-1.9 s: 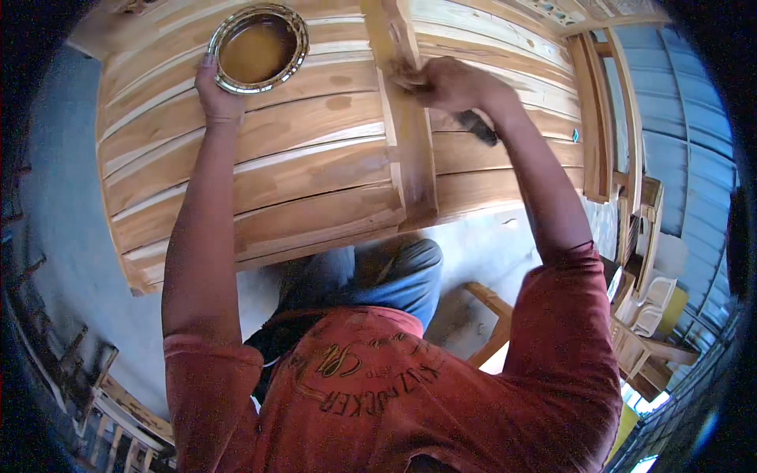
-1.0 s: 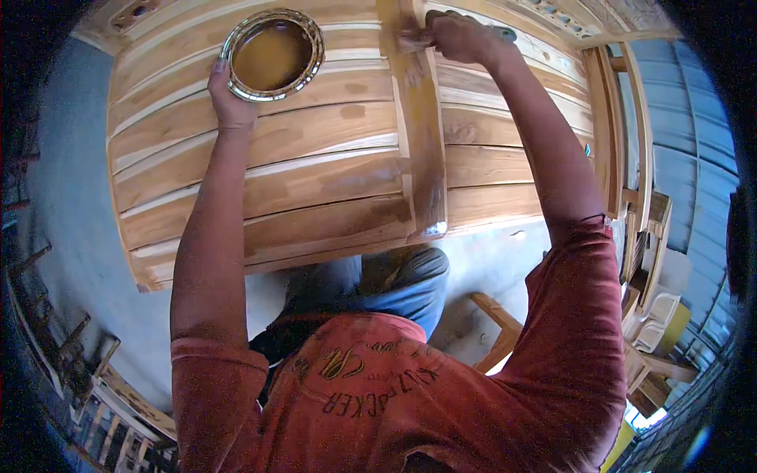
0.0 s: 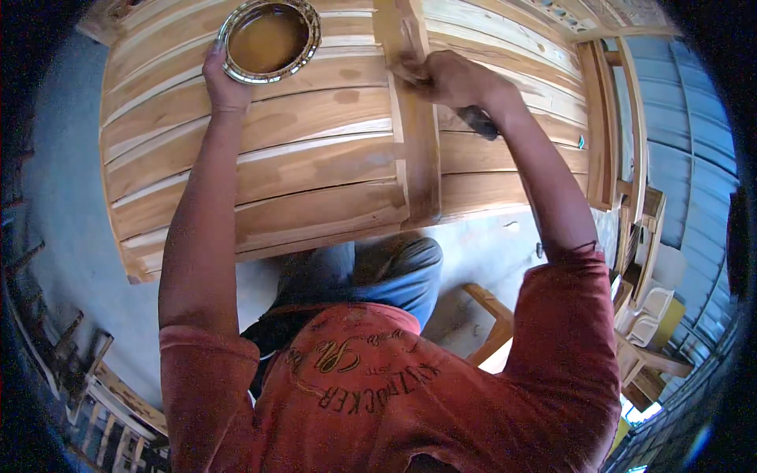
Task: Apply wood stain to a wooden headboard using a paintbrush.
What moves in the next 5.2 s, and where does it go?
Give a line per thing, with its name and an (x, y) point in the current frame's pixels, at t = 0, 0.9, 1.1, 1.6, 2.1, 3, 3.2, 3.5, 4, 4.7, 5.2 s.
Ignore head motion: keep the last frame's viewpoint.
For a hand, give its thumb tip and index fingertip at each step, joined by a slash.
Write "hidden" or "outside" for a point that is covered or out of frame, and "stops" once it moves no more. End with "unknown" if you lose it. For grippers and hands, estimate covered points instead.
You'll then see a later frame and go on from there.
open tin of wood stain: (269, 40) (273, 37) (270, 40) (270, 38) (269, 39) (294, 40) (338, 61) (358, 92) (302, 17) (277, 28) (274, 39)
flat brush-like scraper with dark handle: (447, 101) (435, 50) (451, 48) (437, 68) (457, 48) (448, 57) (436, 72) (445, 87) (458, 144) (447, 110) (446, 136)
left hand: (217, 47)/(232, 28) (219, 44)/(236, 25) (216, 45)/(234, 27) (216, 46)/(231, 27) (213, 45)/(232, 24) (239, 35)/(257, 32) (276, 47)/(288, 51) (322, 74)/(317, 80) (233, 16)/outside (248, 24)/(243, 4) (223, 23)/(238, 8)
right hand: (427, 87)/(424, 75) (425, 48)/(399, 41) (449, 52)/(425, 46) (446, 59)/(413, 55) (444, 50)/(414, 44) (465, 87)/(446, 65) (428, 65)/(423, 54) (416, 91)/(412, 84) (466, 136)/(450, 132) (439, 109)/(418, 94) (428, 123)/(427, 108)

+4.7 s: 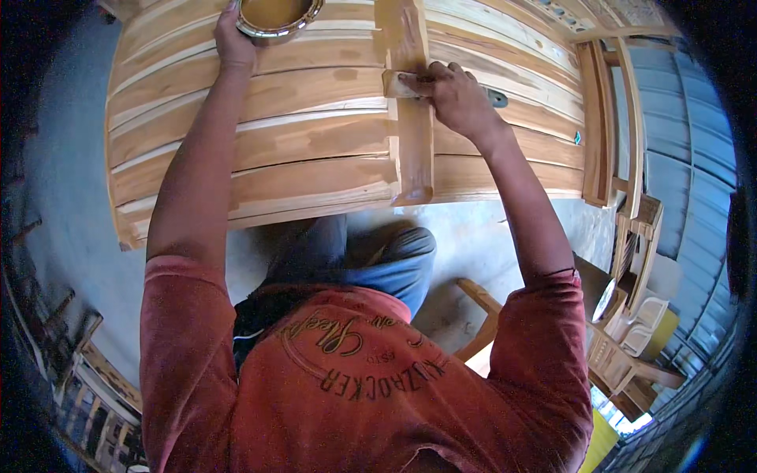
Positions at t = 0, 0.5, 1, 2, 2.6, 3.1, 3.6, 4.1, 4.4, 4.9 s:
open tin of wood stain: (278, 13) (275, 24) (269, 27) (259, 31) (269, 33) (269, 26) (263, 36) (261, 36) (274, 12) (267, 16)
flat brush-like scraper with dark handle: (438, 91) (436, 114) (418, 129) (425, 84) (445, 77) (441, 88) (430, 102) (451, 150) (481, 103) (452, 16)
left hand: (251, 7)/outside (228, 7)/outside (228, 4)/outside (213, 18)/(231, 7) (223, 12)/(235, 0) (235, 9)/outside (219, 9)/outside outside (225, 12)/outside (221, 20)/(236, 4)
right hand: (429, 90)/(410, 76) (418, 101)/(418, 87) (395, 105)/(387, 94) (432, 91)/(408, 79) (435, 79)/(421, 69) (435, 95)/(418, 82) (408, 85)/(405, 68) (419, 131)/(412, 114) (464, 96)/(451, 72) (444, 18)/(418, 5)

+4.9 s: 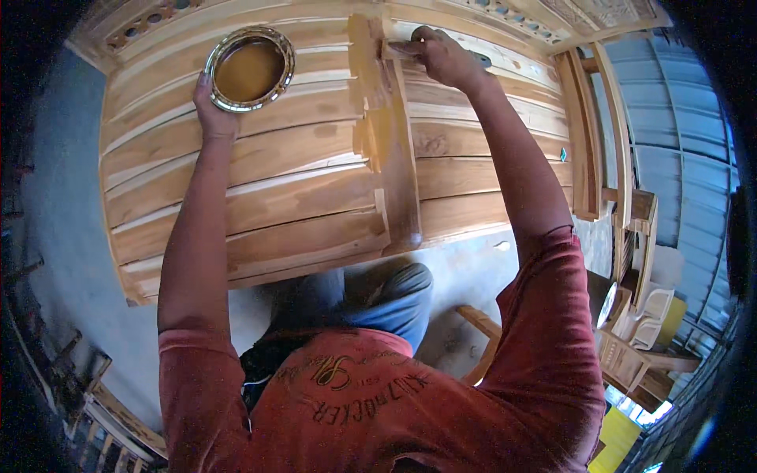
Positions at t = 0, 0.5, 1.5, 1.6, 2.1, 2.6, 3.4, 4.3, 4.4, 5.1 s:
flat brush-like scraper with dark handle: (432, 53) (434, 42) (422, 104) (426, 128) (422, 82) (399, 50) (447, 75) (418, 49) (425, 65) (435, 88)
right hand: (423, 56)/(398, 44) (420, 48)/(395, 38) (393, 91)/(403, 94) (399, 107)/(406, 108) (417, 86)/(398, 79) (395, 64)/(398, 64) (430, 77)/(414, 67) (410, 52)/(406, 48) (407, 68)/(407, 64) (405, 76)/(414, 80)

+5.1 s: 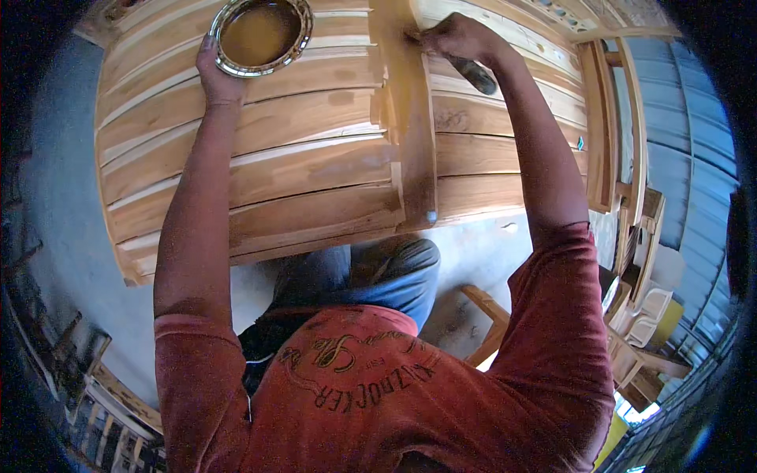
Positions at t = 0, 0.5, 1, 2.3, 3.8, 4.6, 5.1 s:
open tin of wood stain: (261, 34) (255, 41) (256, 41) (249, 55) (242, 53) stops
flat brush-like scraper with dark handle: (453, 59) (436, 101) (438, 120) (433, 152) (436, 178) (430, 153) (428, 179)
left hand: (209, 41)/(223, 20) (249, 39)/(223, 15) (247, 35)/(222, 9) (251, 38)/(223, 14) (204, 30)/(214, 15) (196, 34)/(213, 18) (205, 30)/(224, 20)
right hand: (422, 46)/(430, 50) (435, 105)/(405, 95) (429, 118)/(400, 109) (396, 137)/(391, 121) (418, 168)/(403, 147) (427, 154)/(396, 140) (411, 167)/(402, 149)

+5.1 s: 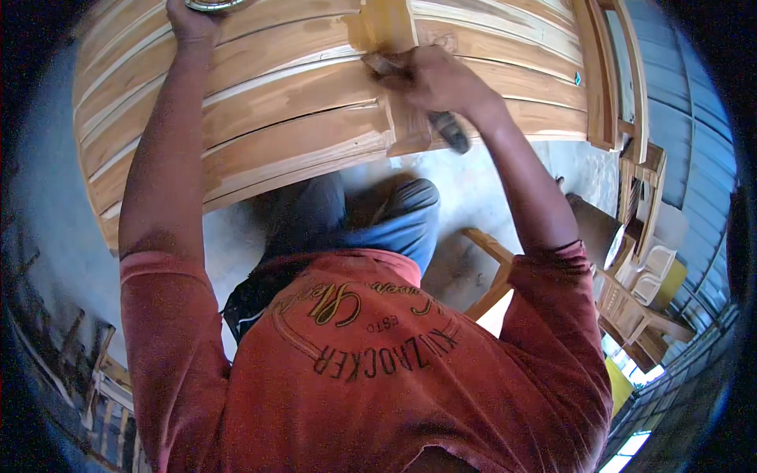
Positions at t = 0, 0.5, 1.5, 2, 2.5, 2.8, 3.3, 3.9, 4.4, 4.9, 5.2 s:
open tin of wood stain: (215, 4) outside outside outside outside outside outside outside outside stops
flat brush-like scraper with dark handle: (420, 101) (440, 121) (434, 214) (435, 166) (448, 162) (411, 205) (411, 215) (468, 158) (481, 89) (492, 91) (432, 136)
right hand: (400, 87)/(390, 73) (429, 124)/(401, 107) (419, 201)/(402, 170) (421, 172)/(403, 141) (429, 161)/(411, 134) (403, 190)/(397, 168) (396, 193)/(386, 171) (453, 135)/(443, 118) (470, 90)/(449, 73) (470, 86)/(451, 66) (423, 133)/(412, 112)

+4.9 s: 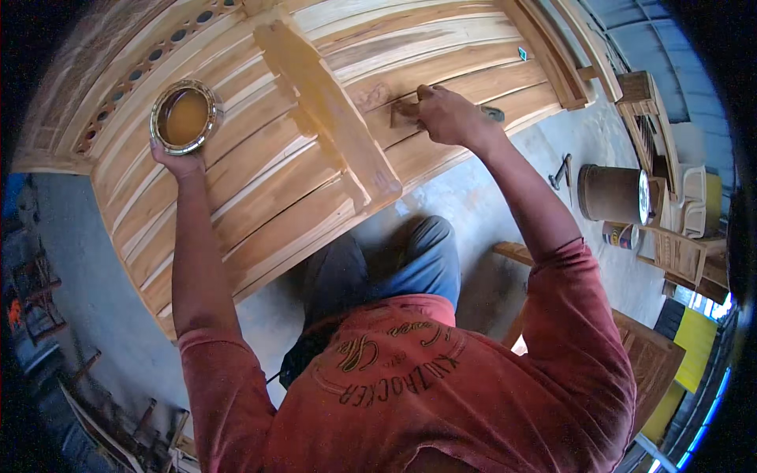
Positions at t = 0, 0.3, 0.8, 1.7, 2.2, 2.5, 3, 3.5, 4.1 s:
open tin of wood stain: (186, 117) (187, 120) (252, 175) (343, 227) (302, 166) (357, 172) (145, 204) (140, 216) (137, 218)
flat brush-like scraper with dark handle: (441, 115) (397, 184) (425, 243) (425, 273) (453, 238) (429, 221) (336, 186) (207, 203) (192, 156)
left hand: (155, 135)/(165, 109) (157, 139)/(164, 117) (203, 192)/(216, 167) (297, 234)/(316, 205) (254, 188)/(268, 160) (306, 180)/(324, 165) (130, 242)/(128, 219) (129, 246)/(119, 234) (128, 252)/(118, 239)
right hand: (420, 121)/(397, 111) (386, 185)/(374, 170) (435, 274)/(420, 249) (450, 286)/(425, 274) (462, 243)/(446, 227) (445, 227)/(429, 211) (345, 191)/(326, 172) (193, 204)/(187, 182) (192, 168)/(188, 162)

